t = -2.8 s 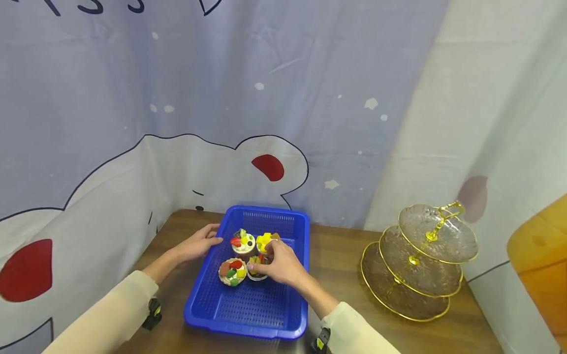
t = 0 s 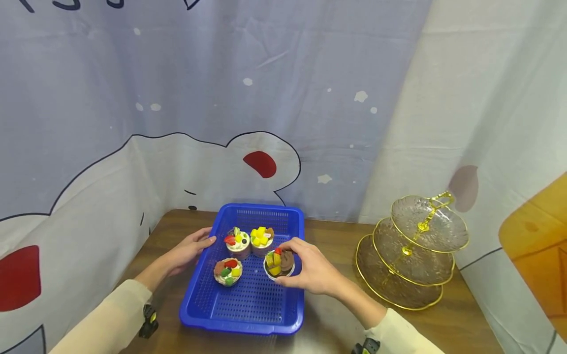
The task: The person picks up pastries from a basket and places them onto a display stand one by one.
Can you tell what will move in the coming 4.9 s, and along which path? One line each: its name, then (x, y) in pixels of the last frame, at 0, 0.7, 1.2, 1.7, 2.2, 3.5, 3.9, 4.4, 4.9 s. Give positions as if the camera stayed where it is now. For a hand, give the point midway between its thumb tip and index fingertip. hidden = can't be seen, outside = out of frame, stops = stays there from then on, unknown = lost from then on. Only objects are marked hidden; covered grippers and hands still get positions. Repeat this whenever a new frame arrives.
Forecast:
chocolate cupcake with yellow fruit: (279, 264) (314, 250) (365, 226) (410, 218) (425, 219) (425, 224) stops
right hand: (273, 264) (307, 251) (356, 228) (404, 219) (420, 219) (423, 216) (376, 217) (292, 232) (244, 253)

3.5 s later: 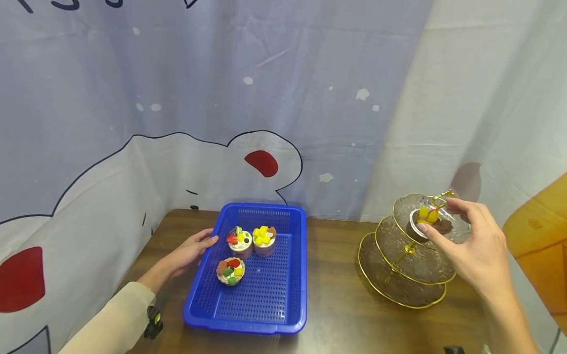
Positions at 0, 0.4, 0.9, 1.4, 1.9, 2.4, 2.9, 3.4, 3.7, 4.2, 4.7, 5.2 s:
cream tart with red, green and yellow fruit: (230, 271) (230, 271) (230, 271) (230, 271) (239, 275) (238, 275) (239, 275) (239, 278) (239, 279) (237, 284) (258, 273) (278, 261)
blue plastic basket: (252, 268) (252, 268) (252, 268) (252, 268) (262, 273) stops
right hand: (427, 215) (379, 217) (295, 232) (246, 253) (239, 262) (233, 262) (235, 268) (238, 275) (239, 279) (237, 283) (255, 273) (274, 261)

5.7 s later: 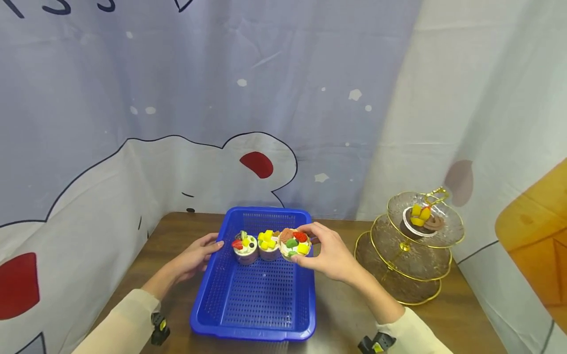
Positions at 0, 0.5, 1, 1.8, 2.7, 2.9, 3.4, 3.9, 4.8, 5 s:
cream tart with red, green and yellow fruit: (295, 244) (323, 230) (349, 214) (411, 199) (483, 201) (475, 204) (457, 209) (447, 212) stops
right hand: (291, 244) (319, 230) (345, 214) (406, 203) (479, 203) (469, 206) (452, 211) (445, 212) (445, 211) (449, 207)

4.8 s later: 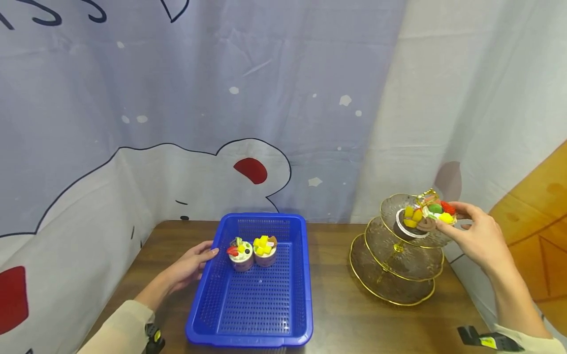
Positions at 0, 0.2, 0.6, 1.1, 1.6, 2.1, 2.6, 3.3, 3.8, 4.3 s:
right hand: (436, 211) (440, 207) (435, 190) (360, 196) (302, 215) (275, 229) (263, 232) (263, 239) (262, 243) (263, 251)

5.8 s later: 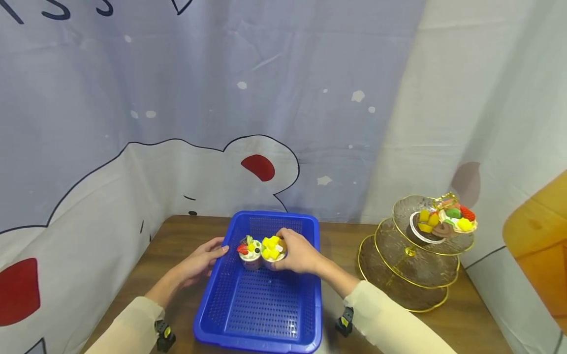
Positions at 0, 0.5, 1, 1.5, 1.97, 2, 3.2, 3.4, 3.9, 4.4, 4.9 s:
cupcake with yellow mango cubes: (274, 251) (287, 249) (316, 250) (349, 251) (375, 252) (375, 252) (402, 243) (403, 242) (402, 244) stops
right hand: (270, 251) (283, 249) (311, 248) (343, 249) (370, 250) (371, 250) (393, 245) (395, 244) (397, 245) (397, 244) (398, 248)

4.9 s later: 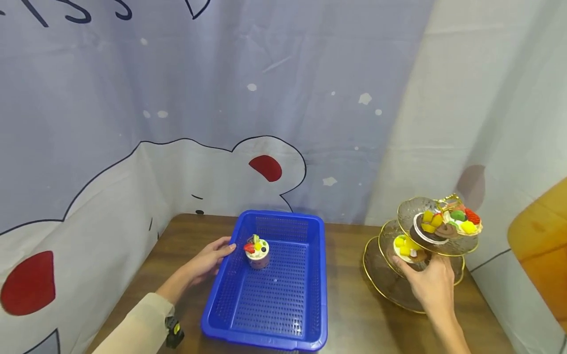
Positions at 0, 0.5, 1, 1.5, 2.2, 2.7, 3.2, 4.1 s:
white cream cupcake with strawberry and blueberry: (257, 252) (257, 252) (257, 252) (257, 252) (257, 252) (257, 252) (257, 252) (256, 237)
right hand: (403, 249) (405, 249) (407, 257) (410, 268) (316, 252) (271, 237) (255, 231) (253, 238)

